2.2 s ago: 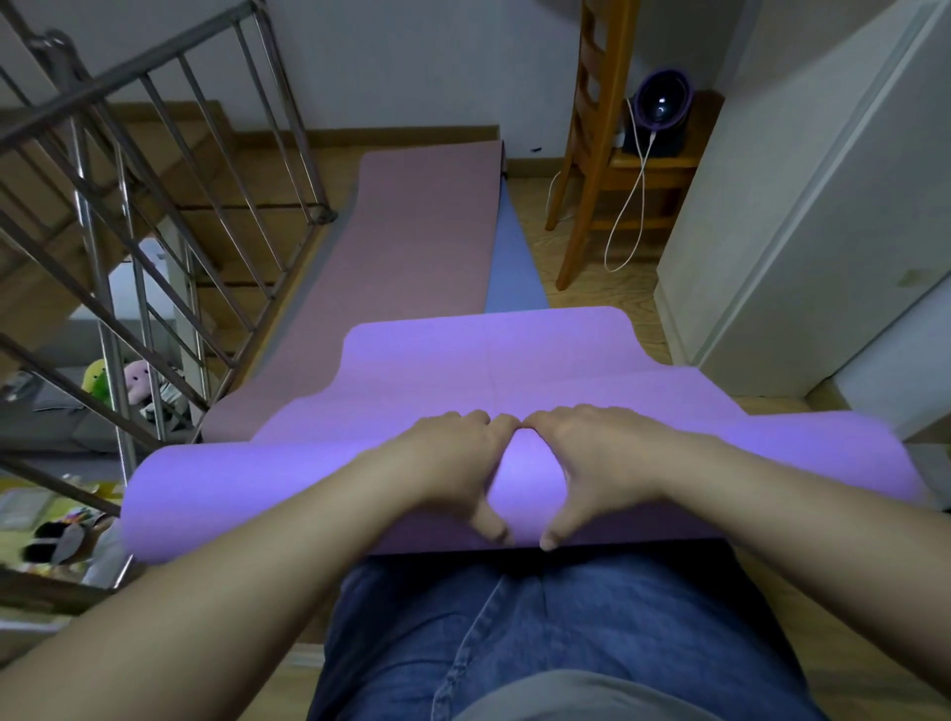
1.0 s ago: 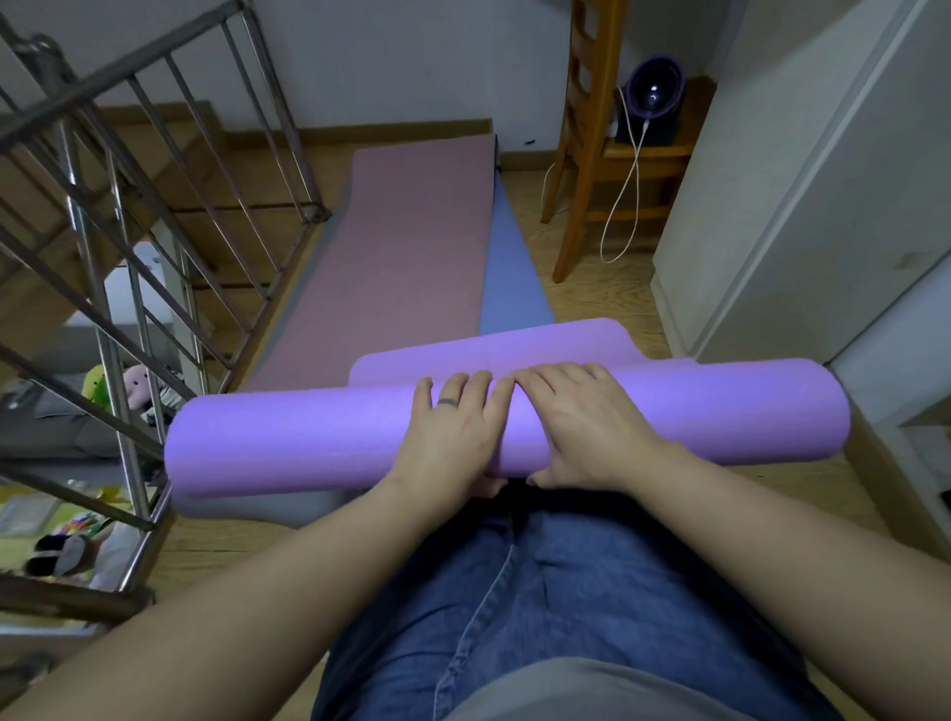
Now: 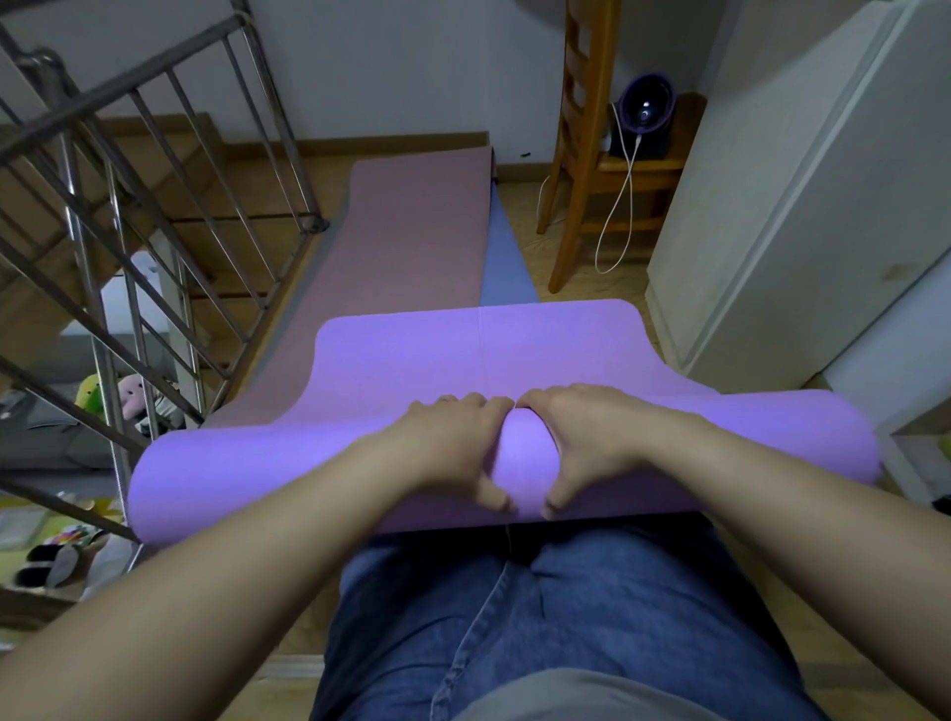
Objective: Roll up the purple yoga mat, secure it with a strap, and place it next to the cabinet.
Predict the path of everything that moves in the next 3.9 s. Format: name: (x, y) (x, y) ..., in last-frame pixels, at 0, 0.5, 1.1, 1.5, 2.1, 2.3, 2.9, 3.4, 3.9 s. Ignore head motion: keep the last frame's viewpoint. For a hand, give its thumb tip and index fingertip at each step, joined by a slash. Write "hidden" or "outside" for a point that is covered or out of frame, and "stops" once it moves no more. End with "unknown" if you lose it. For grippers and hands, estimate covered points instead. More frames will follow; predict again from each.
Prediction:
purple yoga mat: (517, 464) (510, 449) (509, 427) (503, 415) (514, 493) (514, 486) (514, 452) (504, 438) (501, 424)
left hand: (508, 501)/(511, 398) (502, 490)/(506, 376) (487, 486)/(492, 376) (496, 452)/(493, 354) (516, 535)/(509, 432) (515, 519)/(507, 418) (508, 500)/(499, 387) (502, 485)/(493, 371) (487, 478)/(482, 369)
right hand: (538, 514)/(519, 416) (524, 503)/(516, 393) (535, 473)/(520, 375) (548, 471)/(522, 366) (560, 540)/(514, 419) (557, 540)/(508, 418) (540, 508)/(506, 386) (519, 486)/(502, 367) (521, 468)/(508, 360)

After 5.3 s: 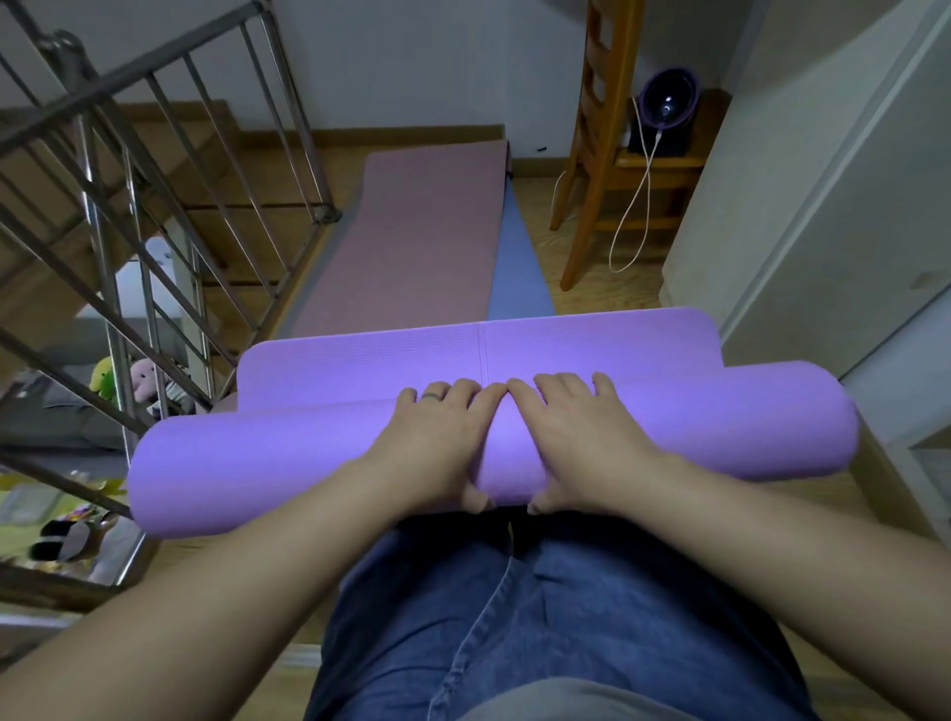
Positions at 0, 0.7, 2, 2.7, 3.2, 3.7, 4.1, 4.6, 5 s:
purple yoga mat: (502, 446) (502, 419) (515, 465) (500, 424) (493, 401) (516, 333) (510, 136) (555, 295) (614, 336)
left hand: (492, 490)/(503, 368) (500, 466)/(495, 355) (502, 513)/(507, 396) (495, 471)/(489, 357) (497, 424)/(489, 363) (481, 386)/(477, 290) (485, 67)/(470, 106) (510, 224)/(529, 243) (580, 287)/(600, 266)
right hand: (526, 506)/(508, 378) (529, 462)/(510, 351) (568, 532)/(534, 406) (525, 475)/(498, 357) (585, 397)/(609, 372) (613, 288)/(567, 316) (657, 82)/(565, 136) (624, 224)/(585, 267) (680, 289)/(650, 298)

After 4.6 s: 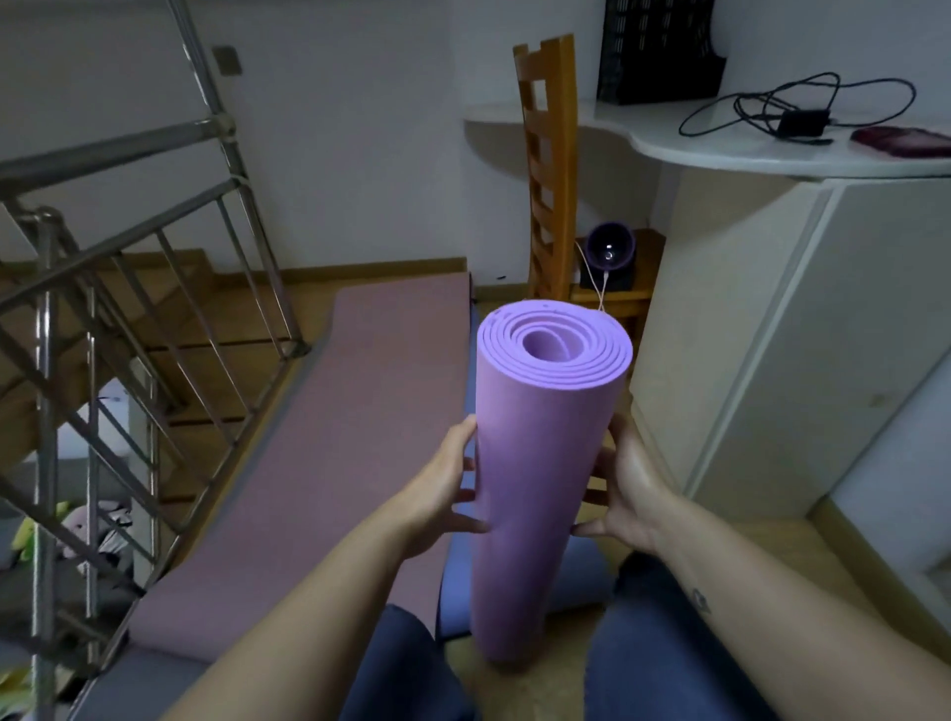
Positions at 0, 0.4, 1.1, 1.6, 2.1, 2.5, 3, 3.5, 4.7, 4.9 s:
purple yoga mat: (532, 483) (601, 520) (672, 554) (666, 529) (703, 574) (695, 585) (717, 589) outside outside outside
left hand: (477, 416)/(499, 427) (557, 470)/(575, 442) (654, 428)/(659, 434) (687, 429)/(673, 394) (754, 565)/(688, 485) (681, 541)/(722, 484) (737, 564)/(707, 489) outside outside outside
right hand: (594, 405)/(559, 440) (662, 461)/(632, 470) (689, 456)/(669, 468) (683, 452)/(655, 450) (705, 482)/(698, 487) (758, 559)/(748, 507) (758, 539)/(736, 482) outside outside outside

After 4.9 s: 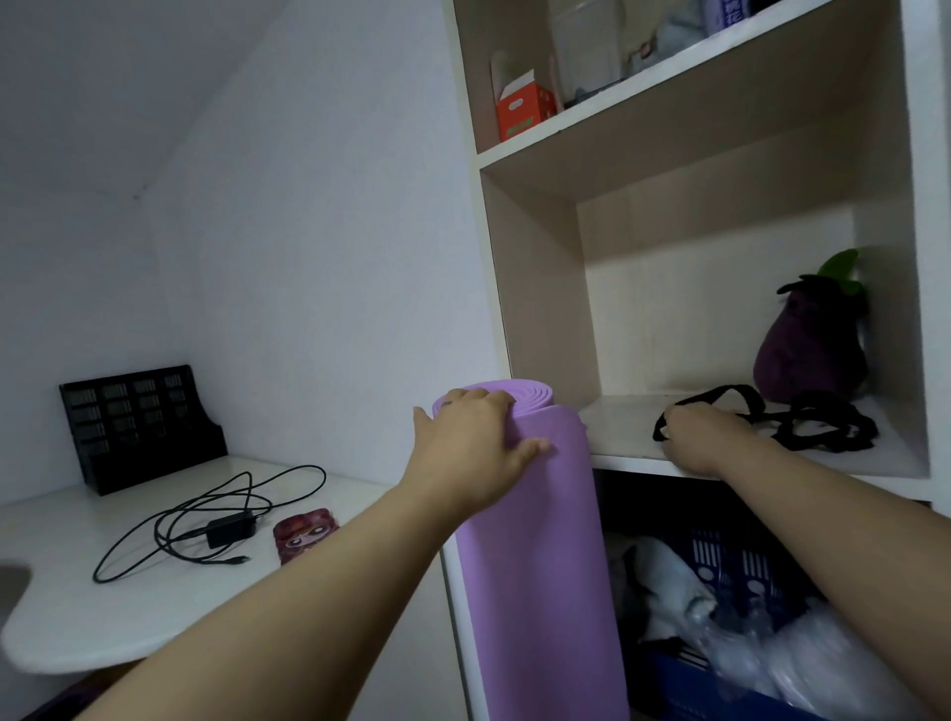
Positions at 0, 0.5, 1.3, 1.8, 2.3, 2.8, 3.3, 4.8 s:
purple yoga mat: (535, 557) (532, 578) outside hidden hidden hidden hidden hidden
black elastic strap: (710, 401) (636, 360) outside hidden hidden hidden hidden hidden
left hand: (548, 434)/(507, 418) (524, 458)/(478, 452) outside unknown
right hand: (674, 437)/(675, 440) (626, 367)/(627, 371) outside unknown

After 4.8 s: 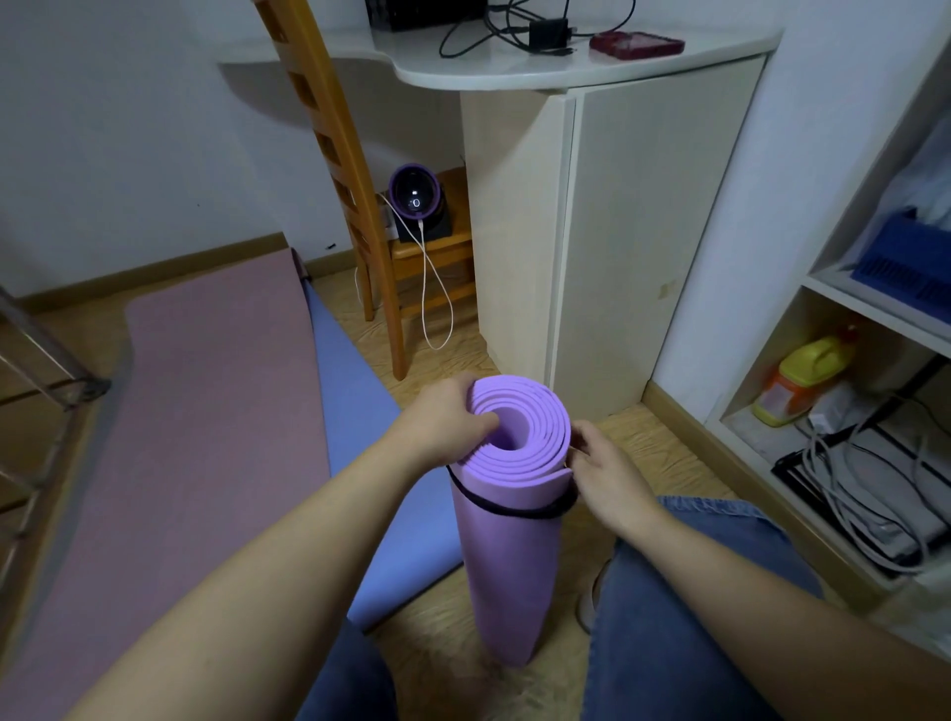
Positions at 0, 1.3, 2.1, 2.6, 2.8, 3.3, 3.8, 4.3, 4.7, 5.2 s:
purple yoga mat: (511, 528) (486, 525) (481, 538) (461, 512) (456, 506) (464, 513) (468, 515) (482, 513) (482, 512) (494, 516)
black elastic strap: (513, 510) (481, 524) (480, 561) (443, 500) (433, 494) (449, 507) (462, 514) (479, 510) (476, 509) (497, 526)
left hand: (493, 411)/(489, 400) (450, 427)/(456, 405) (450, 453)/(465, 420) (411, 420)/(416, 397) (397, 413)/(398, 395) (416, 421)/(419, 396) (425, 424)/(429, 400) (442, 413)/(442, 394) (443, 410)/(442, 393) (457, 421)/(464, 399)
right hand: (565, 446)/(544, 423) (534, 478)/(533, 480) (526, 466)/(533, 482) (547, 464)/(567, 489) (539, 480)/(530, 491) (491, 453)/(501, 463) (507, 463)/(516, 466) (513, 472)/(510, 486) (508, 494)/(500, 499) (553, 490)/(554, 499)

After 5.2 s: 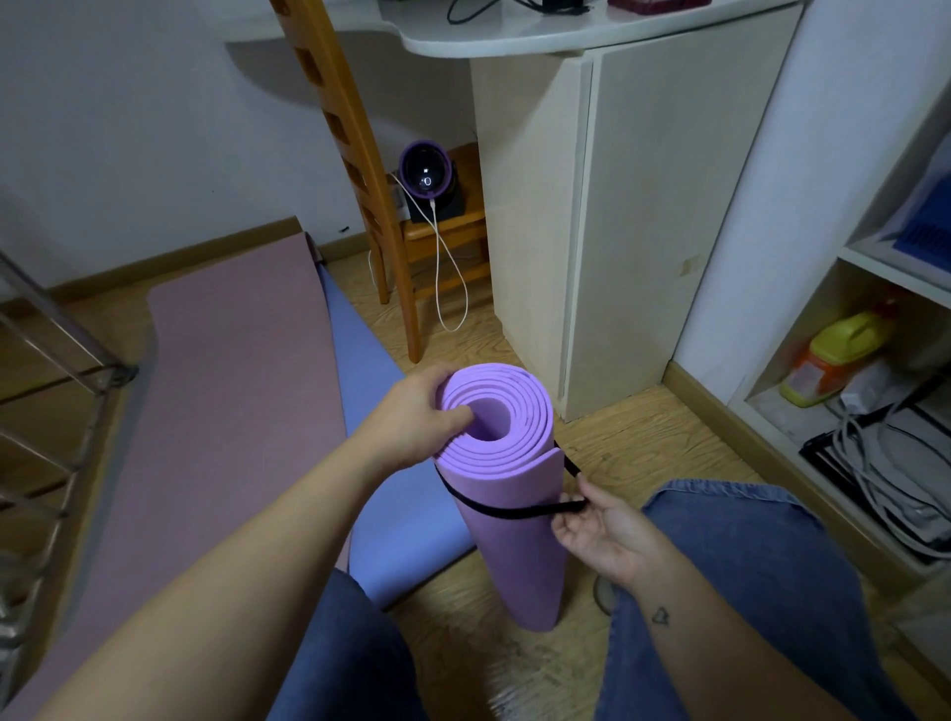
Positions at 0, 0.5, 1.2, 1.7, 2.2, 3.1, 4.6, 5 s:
purple yoga mat: (508, 502) (507, 505) (527, 494) (543, 483) (555, 467) (524, 471) (503, 437) (496, 448)
black elastic strap: (513, 511) (508, 532) (526, 504) (546, 481) (552, 464) (521, 495) (505, 462) (505, 451)
left hand: (470, 406)/(477, 383) (465, 420)/(483, 390) (507, 392)/(500, 378) (505, 430)/(507, 443) (508, 430)/(518, 432) (480, 455)/(481, 466) (445, 447)/(448, 434) (516, 369)/(496, 350)
right hand: (569, 475)/(571, 484) (538, 424)/(549, 434) (521, 389)/(513, 363) (587, 392)/(565, 389) (597, 379)/(592, 400) (554, 392)/(533, 409) (517, 337)/(495, 347) (573, 346)/(562, 345)

